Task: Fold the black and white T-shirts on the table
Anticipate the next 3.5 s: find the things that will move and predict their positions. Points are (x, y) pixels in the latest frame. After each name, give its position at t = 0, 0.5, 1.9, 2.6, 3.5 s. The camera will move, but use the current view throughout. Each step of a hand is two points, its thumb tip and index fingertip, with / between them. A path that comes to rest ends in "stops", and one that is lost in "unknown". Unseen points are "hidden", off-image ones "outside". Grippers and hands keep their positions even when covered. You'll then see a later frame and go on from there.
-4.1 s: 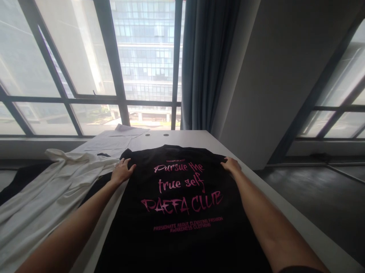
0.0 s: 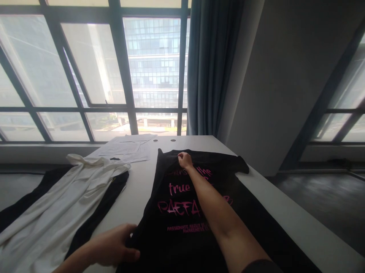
black T-shirt with pink lettering: (192, 207) (204, 209) (210, 214) (216, 221) (209, 241)
left hand: (140, 255)/(143, 236) (196, 255)/(188, 222) outside/(198, 246) outside outside
right hand: (179, 157)/(177, 156) (182, 162)/(185, 156) (196, 178)/(198, 171) (254, 220)/(263, 219) (205, 259)/(198, 229)

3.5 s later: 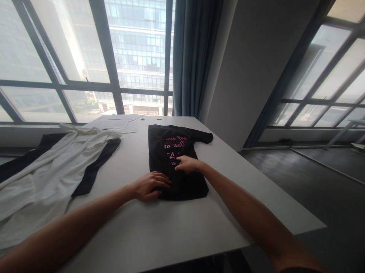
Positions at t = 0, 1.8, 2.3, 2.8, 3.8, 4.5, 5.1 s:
black T-shirt with pink lettering: (177, 159) (176, 169) (174, 168) (174, 170) (172, 167) (168, 158) (168, 156)
left hand: (163, 194)/(173, 191) (172, 173)/(177, 167) (159, 143)/(158, 140) (156, 140)/(155, 139) (152, 139)/(150, 137) (154, 144)/(152, 140) (154, 147)/(152, 144)
right hand: (175, 171)/(173, 162) (201, 140)/(206, 140) unknown

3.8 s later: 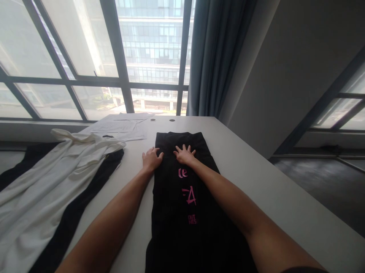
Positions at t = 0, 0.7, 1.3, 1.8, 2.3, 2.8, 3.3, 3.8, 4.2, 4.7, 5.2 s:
black T-shirt with pink lettering: (189, 194) (183, 179) (185, 179) (185, 183) (186, 210) (190, 216) (189, 217) (189, 210) (189, 209) (189, 207) (182, 223)
left hand: (163, 152)/(160, 148) (165, 159)/(162, 153) (165, 167)/(163, 160) (177, 213)/(173, 191) outside/(171, 251) (162, 272)/(162, 263) outside/(165, 258) outside/(162, 251) outside/(164, 247) outside/(163, 238) (132, 250)/(119, 253)
right hand: (173, 151)/(176, 146) (175, 140)/(178, 137) (188, 163)/(190, 157) (209, 188)/(207, 183) (224, 252)/(221, 237) (237, 262)/(233, 241) (248, 272)/(234, 242) (241, 244)/(230, 225) (255, 266)/(228, 229) (243, 222)/(239, 219) (238, 247)/(239, 244)

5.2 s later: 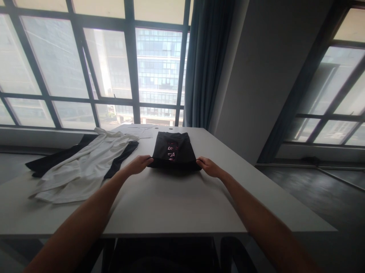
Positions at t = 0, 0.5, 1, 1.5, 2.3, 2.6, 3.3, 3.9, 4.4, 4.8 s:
left hand: (154, 159)/(147, 165) (153, 139)/(151, 145) (156, 128)/(157, 132) (165, 148)/(164, 146) (158, 154)/(157, 150) (155, 151)/(155, 149) (162, 152)/(164, 151) (164, 157)/(161, 152) (176, 161)/(175, 157) (165, 157)/(162, 153)
right hand: (196, 160)/(198, 165) (195, 138)/(195, 142) (189, 130)/(188, 133) (178, 149)/(182, 145) (181, 154)/(187, 151) (188, 153)/(192, 151) (185, 155)/(186, 150) (184, 153)/(191, 151) (173, 156)/(173, 153) (181, 154)/(184, 151)

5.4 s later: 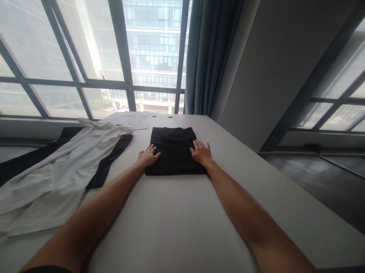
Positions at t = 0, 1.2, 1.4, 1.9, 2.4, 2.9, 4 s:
black T-shirt with pink lettering: (175, 151) (177, 152) (176, 150) (177, 154) (177, 165) (169, 158) (168, 161)
right hand: (190, 149)/(193, 143) (208, 170)/(199, 161) (205, 161)/(200, 159) (210, 141)/(205, 148) (207, 148)/(203, 147) (183, 132)/(185, 129) (178, 152)/(183, 148)

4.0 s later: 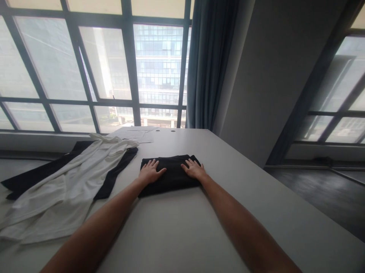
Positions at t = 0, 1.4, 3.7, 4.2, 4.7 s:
black T-shirt with pink lettering: (171, 174) (171, 174) hidden (232, 164) (233, 162)
left hand: (166, 169)/(159, 162) (165, 178)/(161, 169) (162, 182)/(162, 178) (155, 176)/(154, 172) unknown
right hand: (181, 165)/(185, 161) (171, 168)/(173, 163) unknown

